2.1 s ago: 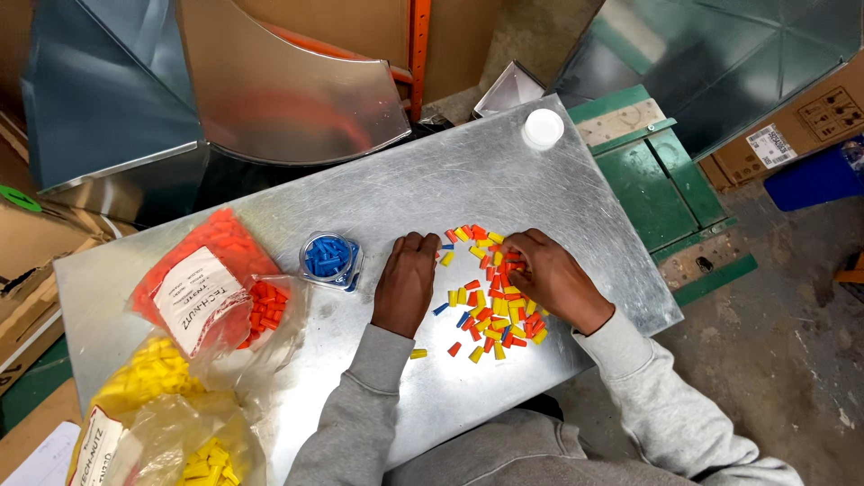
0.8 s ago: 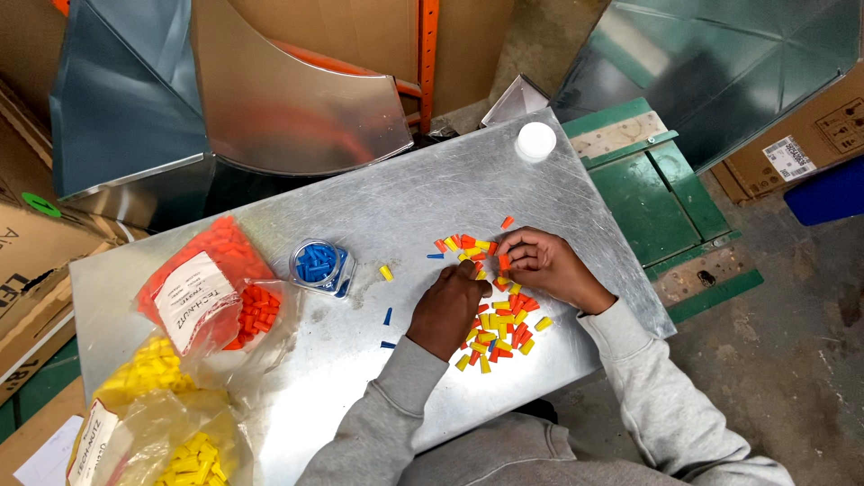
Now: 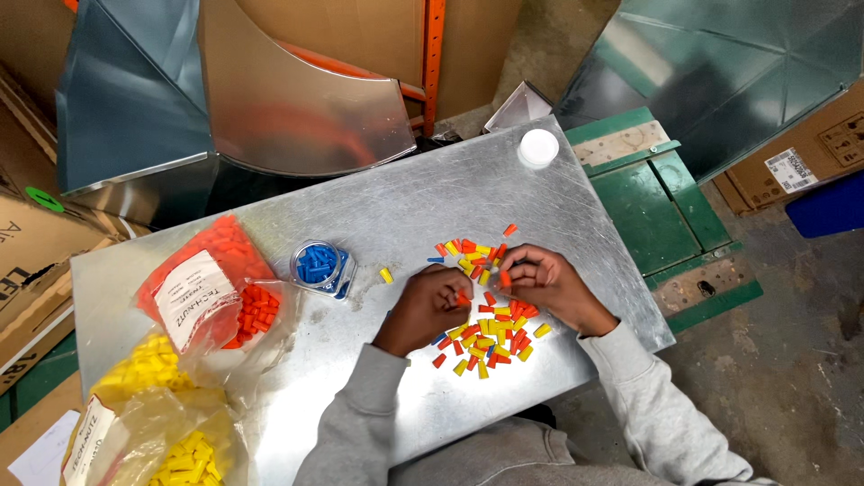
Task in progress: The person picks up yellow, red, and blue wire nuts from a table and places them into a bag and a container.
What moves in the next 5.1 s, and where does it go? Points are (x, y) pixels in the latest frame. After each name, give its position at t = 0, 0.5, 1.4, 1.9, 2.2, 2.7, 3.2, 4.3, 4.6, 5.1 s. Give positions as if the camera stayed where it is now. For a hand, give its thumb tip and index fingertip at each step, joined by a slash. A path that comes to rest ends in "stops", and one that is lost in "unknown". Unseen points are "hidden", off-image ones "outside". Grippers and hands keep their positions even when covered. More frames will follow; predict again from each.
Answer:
bunch of red wire nuts: (505, 278) (340, 343) hidden hidden hidden hidden hidden hidden hidden hidden
bunch of red wire nuts: (463, 300) (333, 361) hidden hidden hidden hidden hidden hidden hidden hidden
bunch of yellow wire nuts: hidden hidden hidden (440, 315) (442, 306) (493, 262) hidden (490, 249) (500, 247) (492, 253)
left hand: (468, 313)/(471, 297) (332, 364)/(324, 358) (315, 348)/(318, 339) (422, 349)/(423, 329) (407, 376)/(418, 356) (393, 268)/(396, 266) (399, 274)/(401, 270) (441, 251)/(447, 259) (462, 252)/(448, 245) (464, 258)/(455, 247)
right hand: (505, 294)/(501, 267) (338, 359)/(334, 337) (337, 333)/(326, 334) (442, 329)/(421, 304) (449, 316)/(429, 302) (496, 276)/(489, 250) (476, 293)/(451, 271) (490, 254)/(483, 241) (504, 251)/(494, 237) (497, 258)/(488, 244)

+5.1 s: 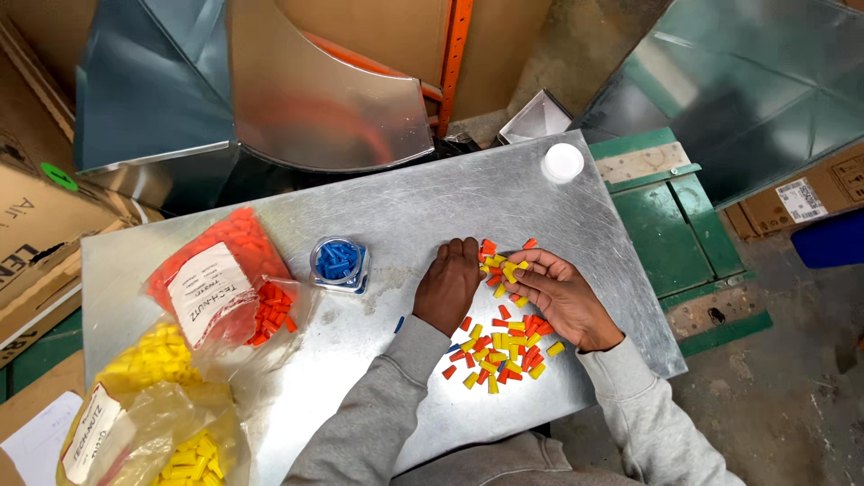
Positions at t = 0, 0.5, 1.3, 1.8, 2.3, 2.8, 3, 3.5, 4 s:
bunch of yellow wire nuts: (512, 270) (427, 318) outside hidden hidden hidden hidden hidden hidden
yellow wire nut: hidden (382, 348) outside hidden hidden hidden hidden hidden hidden
bunch of yellow wire nuts: hidden hidden hidden hidden hidden (495, 357) (497, 349) (536, 359) (540, 374)
left hand: (480, 271)/(472, 259) (408, 339)/(396, 343) outside outside (458, 402)/(453, 375) (481, 359)/(489, 339) (472, 351)/(485, 328) (464, 355)/(472, 312) (473, 332)/(486, 296)
right hand: (516, 276)/(507, 260) (437, 316)/(424, 305) (185, 418)/(160, 423) (318, 455)/(297, 459) (485, 390)/(478, 369) (502, 361)/(492, 347) (502, 353)/(491, 342) (544, 360)/(523, 340) (546, 362)/(523, 353)

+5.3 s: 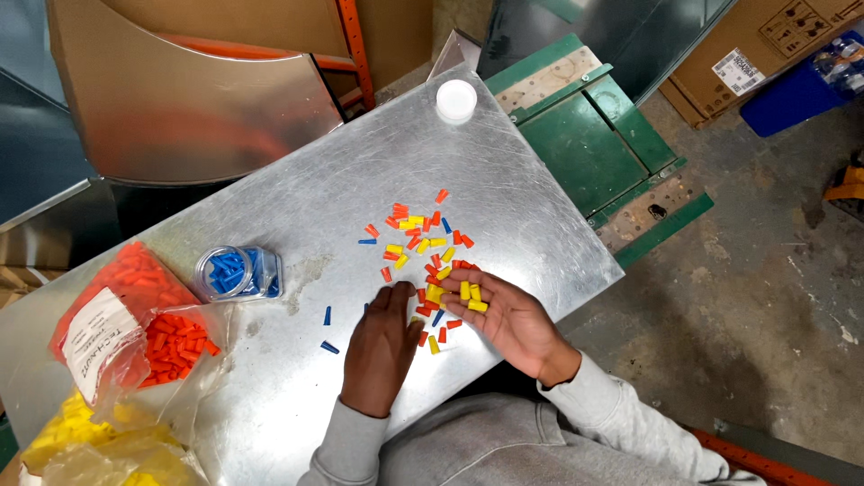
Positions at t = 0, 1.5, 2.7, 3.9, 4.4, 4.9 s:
bunch of yellow wire nuts: (471, 297) (458, 290) outside hidden hidden hidden
bunch of red wire nuts: hidden hidden hidden hidden (372, 356) (315, 380)
left hand: (416, 321)/(412, 286) (408, 280)/(411, 261) outside (399, 344)/(402, 342) (357, 372)/(361, 359) (250, 438)/(272, 432)
right hand: (479, 278)/(453, 274) (470, 270)/(448, 269) (90, 460)/outside (414, 345)/(405, 336) (384, 344)/(363, 338) (308, 358)/(285, 369)

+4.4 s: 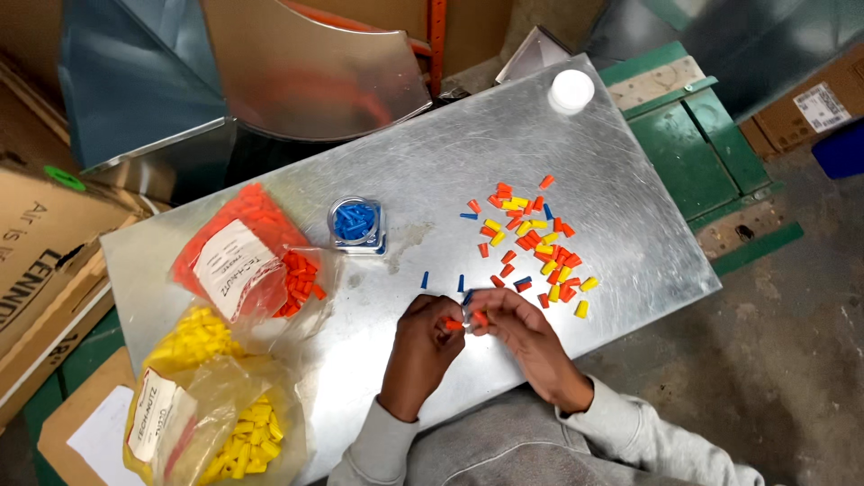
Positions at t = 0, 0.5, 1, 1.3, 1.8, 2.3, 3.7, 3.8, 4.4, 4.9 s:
bunch of red wire nuts: (479, 319) (419, 333) hidden hidden hidden hidden hidden hidden hidden hidden
bunch of red wire nuts: hidden hidden hidden hidden hidden (527, 268) (545, 280) (553, 276) (593, 289) (623, 289)
left hand: (457, 334)/(464, 321) (388, 369)/(410, 367) (368, 388)/(387, 394) (419, 343)/(429, 337) (501, 292)/(507, 273) (512, 273)/(506, 268) (517, 283)/(504, 244) (506, 285)/(501, 252) (573, 257)/(584, 239) (558, 268)/(576, 251)
right hand: (494, 309)/(471, 301) (416, 312)/(391, 319) (363, 277)/(337, 263) (542, 269)/(527, 253) (542, 294)/(528, 279) (538, 278)/(524, 252) (558, 252)/(525, 251) (568, 250)/(535, 249) (611, 270)/(582, 267) (640, 272)/(613, 270)

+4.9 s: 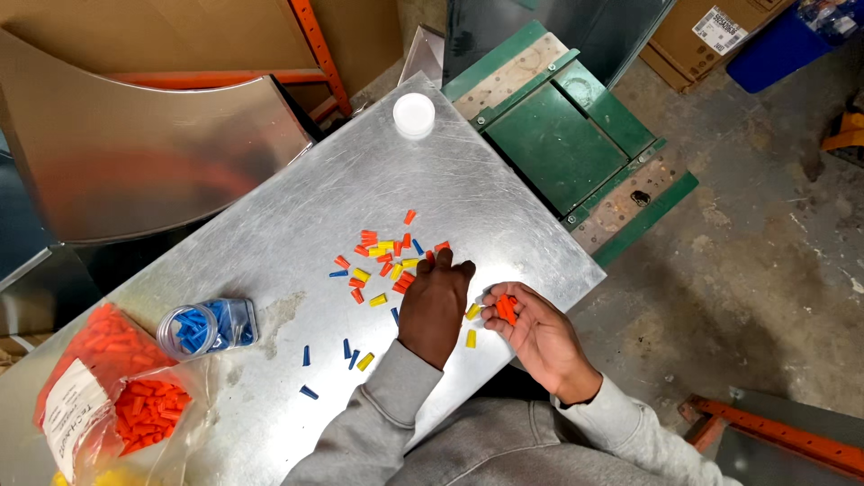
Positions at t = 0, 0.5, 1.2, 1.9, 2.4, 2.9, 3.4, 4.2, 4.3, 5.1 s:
bunch of red wire nuts: (506, 309) (492, 290) (490, 270) (488, 277) (501, 270) (500, 288) (349, 373) hidden hidden hidden
left hand: (448, 297)/(463, 275) (452, 292)/(463, 271) (459, 271)/(455, 237) (445, 279)/(452, 266) (464, 293)/(464, 270) (469, 284)/(469, 272) (278, 422)/(256, 406) (258, 452)/(259, 442) (290, 423)/(290, 413) (381, 367)/(379, 342)
right hand: (518, 288)/(494, 291) (498, 271)/(479, 274) (508, 249)/(478, 244) (507, 253)/(474, 253) (521, 250)/(489, 246) (519, 265)/(488, 262) (349, 349)/(330, 359) (261, 390)/(235, 402) (329, 400)/(314, 401) (397, 374)/(385, 352)

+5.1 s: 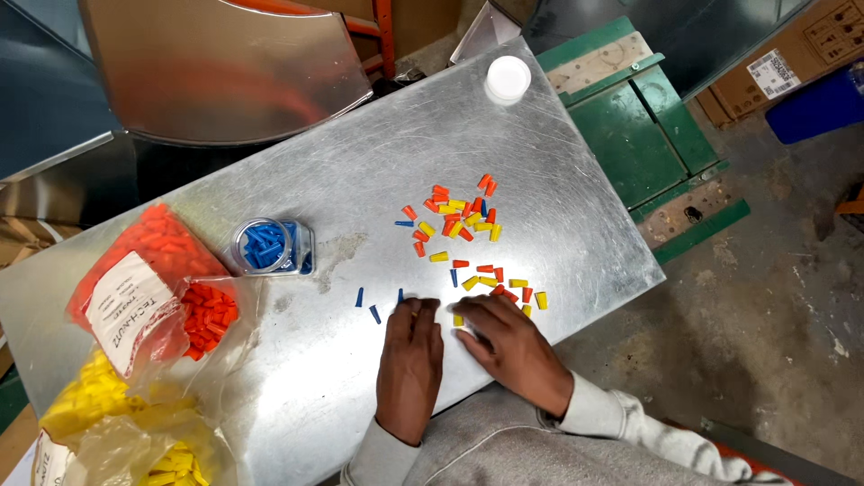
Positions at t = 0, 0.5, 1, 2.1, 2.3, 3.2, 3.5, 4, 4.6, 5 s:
bunch of yellow wire nuts: hidden (443, 314) (548, 295) (336, 439) outside hidden hidden hidden hidden hidden
bunch of yellow wire nuts: hidden hidden hidden (530, 300) (530, 300) (530, 300) (545, 286) (505, 284) (308, 443) hidden
left hand: (434, 325)/(436, 300) (422, 314)/(425, 307) (484, 299)/(497, 284) outside outside (486, 359)/(486, 362) (518, 284)/(531, 271) (506, 297)/(505, 272) (302, 458)/(282, 440) outside
right hand: (455, 334)/(449, 310) (443, 319)/(429, 308) (574, 270)/(538, 268) (327, 425)/(305, 438) (211, 460)/outside (520, 329)/(546, 276) (542, 296)/(539, 273) (519, 288)/(503, 266) (305, 414)/(299, 430) (193, 414)/(188, 431)

